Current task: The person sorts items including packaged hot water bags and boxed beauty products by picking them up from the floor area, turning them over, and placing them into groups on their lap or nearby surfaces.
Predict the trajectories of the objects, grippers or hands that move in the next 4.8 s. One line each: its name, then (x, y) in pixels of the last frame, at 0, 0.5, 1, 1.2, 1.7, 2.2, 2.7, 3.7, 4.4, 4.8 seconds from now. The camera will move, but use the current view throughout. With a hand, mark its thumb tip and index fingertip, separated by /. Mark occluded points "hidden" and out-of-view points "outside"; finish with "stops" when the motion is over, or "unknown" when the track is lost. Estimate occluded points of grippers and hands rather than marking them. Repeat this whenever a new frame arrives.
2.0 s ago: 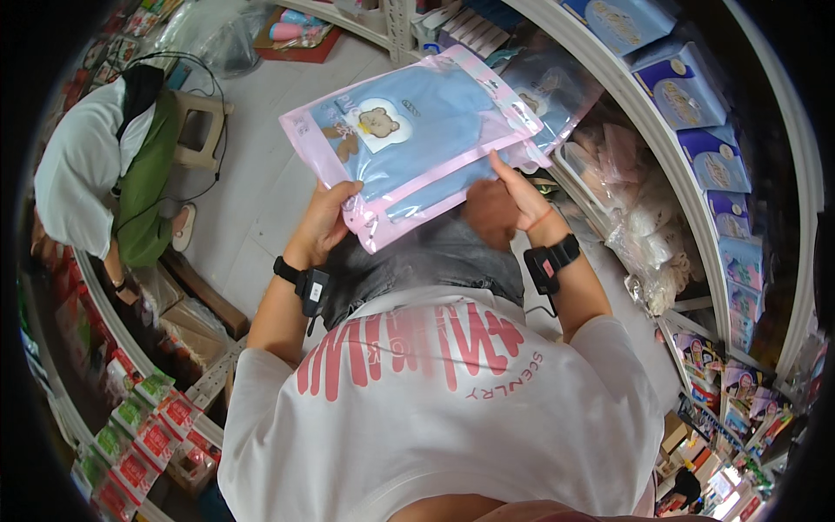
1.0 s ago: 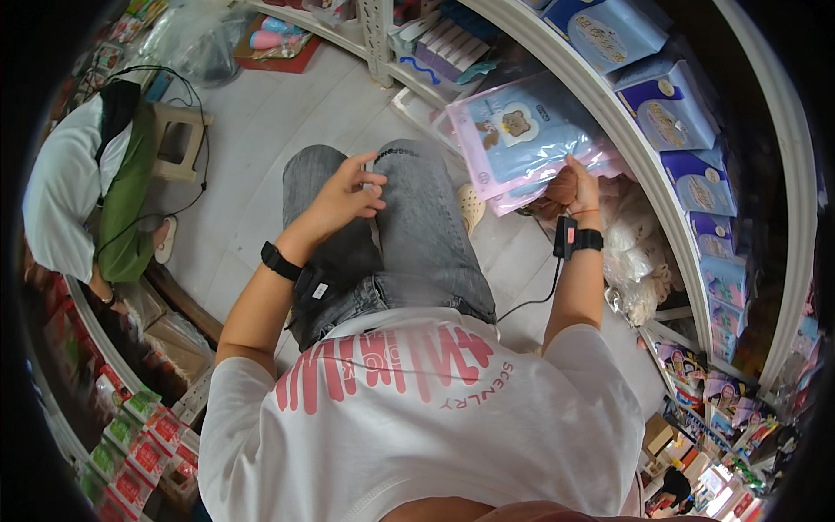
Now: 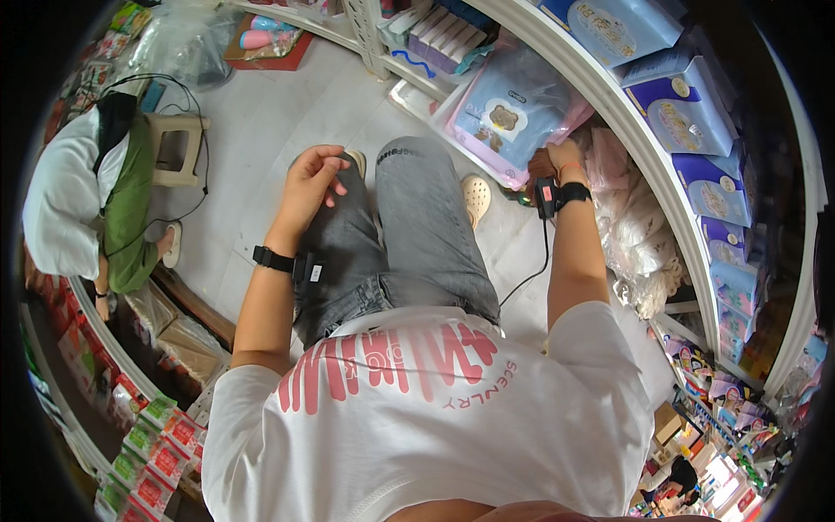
pink packets of blue hot water bags: (511, 115) (513, 112) (530, 92) stops
brown cloth: (541, 167) (463, 189) (485, 127) (485, 137) (442, 109) (439, 88) (418, 114) (468, 125) (441, 143) (439, 160)
clear plastic bin of boxed goods: (441, 39) (441, 39) (441, 39) (441, 39) (441, 39) (441, 39) (441, 39) (437, 53) (410, 64) (375, 75)
teal-backed pouch with dark item: (471, 61) (471, 61) (471, 61) (471, 61) (471, 61) (471, 61) (471, 61) (459, 84) (428, 99) (404, 124)
white and purple DEANFUN box: hidden hidden hidden hidden hidden hidden hidden (456, 77) (431, 90) (417, 98)
left hand: (335, 160)/(341, 150) (310, 153)/(303, 175) (294, 159)/(293, 178) (300, 152)/(299, 170) (305, 159)/(298, 146) (297, 173)/(294, 170) (296, 171)/(295, 167) (311, 152)/(312, 147) (293, 161)/(293, 154) (295, 169)/(294, 153)
right hand: (553, 143)/(558, 144) (475, 158)/(461, 165) (481, 139)/(477, 126) (479, 142)/(475, 137) (439, 97)/(436, 103) (433, 88)/(434, 90) (411, 109)/(404, 109) (476, 90)/(468, 102) (447, 106)/(438, 115) (438, 120)/(432, 137)

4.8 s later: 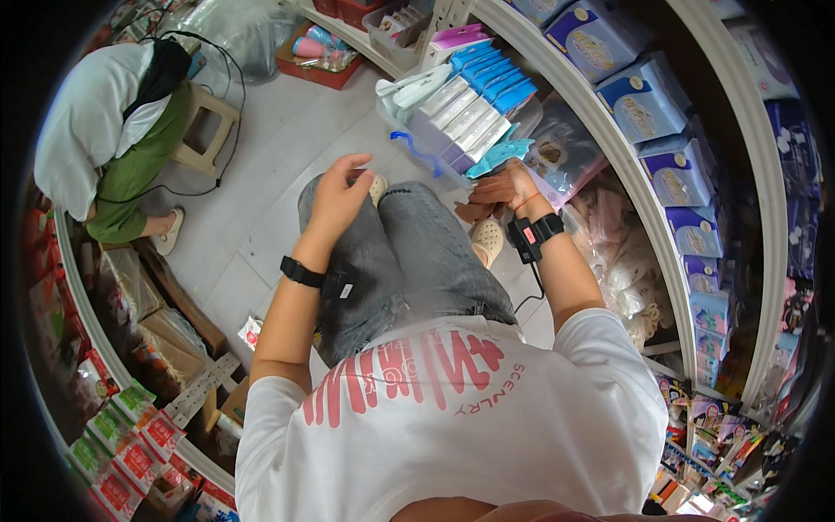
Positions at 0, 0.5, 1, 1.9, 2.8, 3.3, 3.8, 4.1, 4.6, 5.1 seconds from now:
brown cloth: (487, 196) (440, 232) (569, 240) (553, 315) (559, 314) (552, 316) (601, 336) (616, 327) (583, 265) (613, 300)
clear plastic bin of boxed goods: (470, 112) (426, 110) (499, 122) (577, 219) (598, 226) (594, 225) (604, 231) stops
teal-backed pouch with dark item: (498, 157) (451, 208) (451, 258) (544, 283) (529, 241) (519, 236) (560, 256) (634, 246) (624, 243) (603, 284)
white and purple DEANFUN box: (488, 140) (437, 161) (450, 184) (510, 231) (551, 220) (546, 221) (564, 224) stops
left hand: (372, 174)/(368, 159) (371, 179)/(367, 167) (375, 156)/(383, 129) (480, 151)/(493, 140) (532, 156)/(532, 156) (545, 139)/(535, 124) (513, 239)/(545, 221) (591, 238)/(595, 214) (573, 267)/(589, 222) (569, 281)/(581, 254)
right hand: (492, 162)/(483, 175) (451, 179)/(447, 174) (616, 197)/(592, 190) (577, 285)/(575, 293) (598, 296)/(592, 293) (592, 295)/(581, 296) (651, 323)/(637, 320) (673, 323)/(652, 324) (570, 273)/(595, 252) (614, 300)/(632, 281)

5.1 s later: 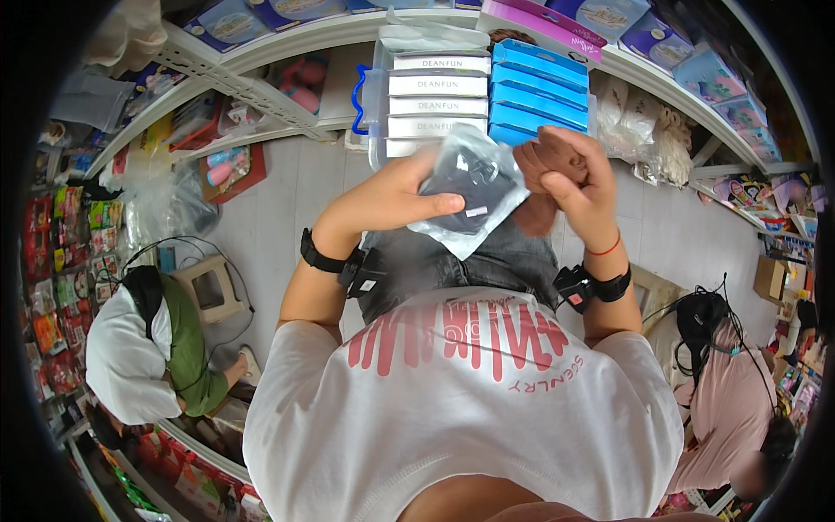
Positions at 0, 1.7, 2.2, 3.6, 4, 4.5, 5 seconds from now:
brown cloth: (545, 172) (560, 182) (462, 189) (516, 216) (520, 213) (534, 147) (474, 188)
teal-backed pouch with dark item: (470, 189) (454, 226) (454, 226) hidden hidden hidden hidden
teal-backed pouch with dark item: hidden (461, 145) (424, 153) (434, 225) stops
teal-backed pouch with dark item: hidden hidden hidden hidden hidden (429, 143) (405, 157)
left hand: (461, 206)/(468, 159) (398, 119)/(404, 127) (357, 128)/(371, 136) (435, 163)/(420, 167) (420, 151)/(419, 151) (386, 101)/(380, 113) (341, 126)/(344, 140)
right hand: (545, 172)/(552, 132) (567, 174)/(579, 149) (461, 210)/(450, 186) (498, 208)/(497, 152) (500, 200)/(494, 157) (515, 153)/(545, 112) (472, 218)/(452, 198)

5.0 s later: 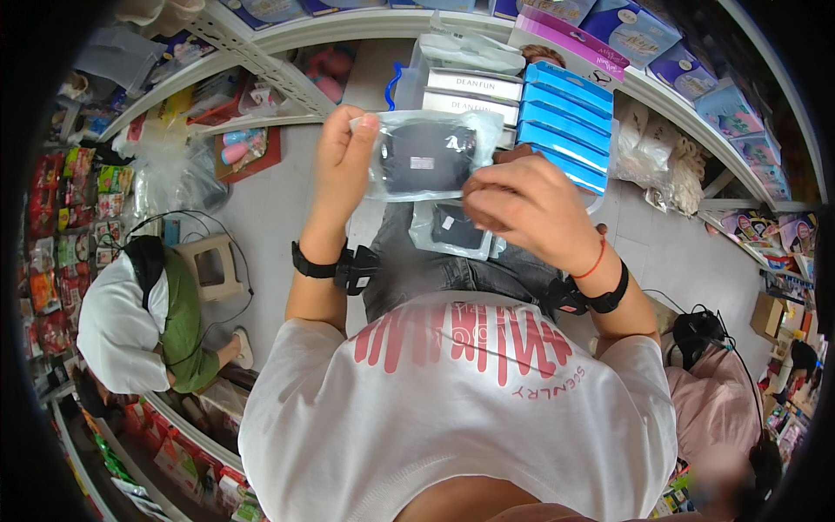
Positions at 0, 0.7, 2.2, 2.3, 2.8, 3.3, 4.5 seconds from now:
brown cloth: (496, 193) (542, 207) (539, 183) (539, 188) (531, 212) (602, 214) (590, 210)
clear plastic bin of boxed goods: (511, 115) (511, 115) (511, 115) (511, 115) (511, 115) (518, 120) (497, 124)
teal-backed pouch with dark item: (428, 155) (487, 232) stops
white and purple DEANFUN box: (465, 143) (465, 143) (430, 97) (399, 86) (418, 173) (412, 187) (408, 197)
left hand: (372, 117)/(372, 131) (427, 191)/(416, 174) (363, 92)/(339, 82) (312, 91)/(303, 85) (386, 109)/(393, 111) (398, 121)/(398, 119) (390, 167)/(380, 137)
right hand: (491, 222)/(475, 200) (530, 204)/(535, 179) (535, 173)/(549, 147) (535, 179)/(546, 155) (519, 199)/(518, 178) (605, 161)/(599, 163) (590, 177)/(594, 167)

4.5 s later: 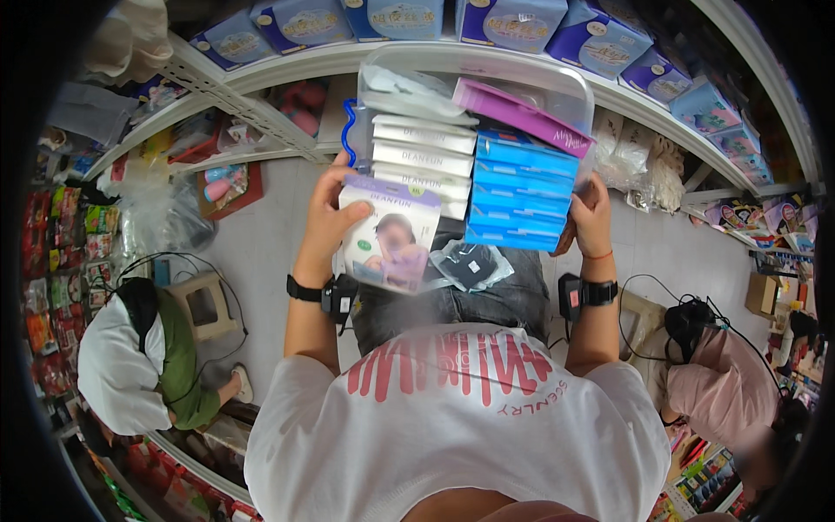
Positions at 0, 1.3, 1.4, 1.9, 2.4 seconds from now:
brown cloth: (571, 227) (395, 273) (419, 288) (519, 284) (531, 269)
clear plastic bin of boxed goods: (472, 157) (464, 190) stops
white and purple DEANFUN box: (390, 235) (417, 173) (414, 182) (450, 254) (441, 281)
left hand: (370, 207)/(358, 177) (376, 129)/(362, 121) (355, 131)/(349, 124) (425, 225)/(412, 177) (478, 275)/(495, 244)
right hand: (569, 195)/(572, 184) (409, 262)/(382, 252) (432, 283)/(400, 275) (502, 277)/(497, 199) (505, 271)/(501, 222)

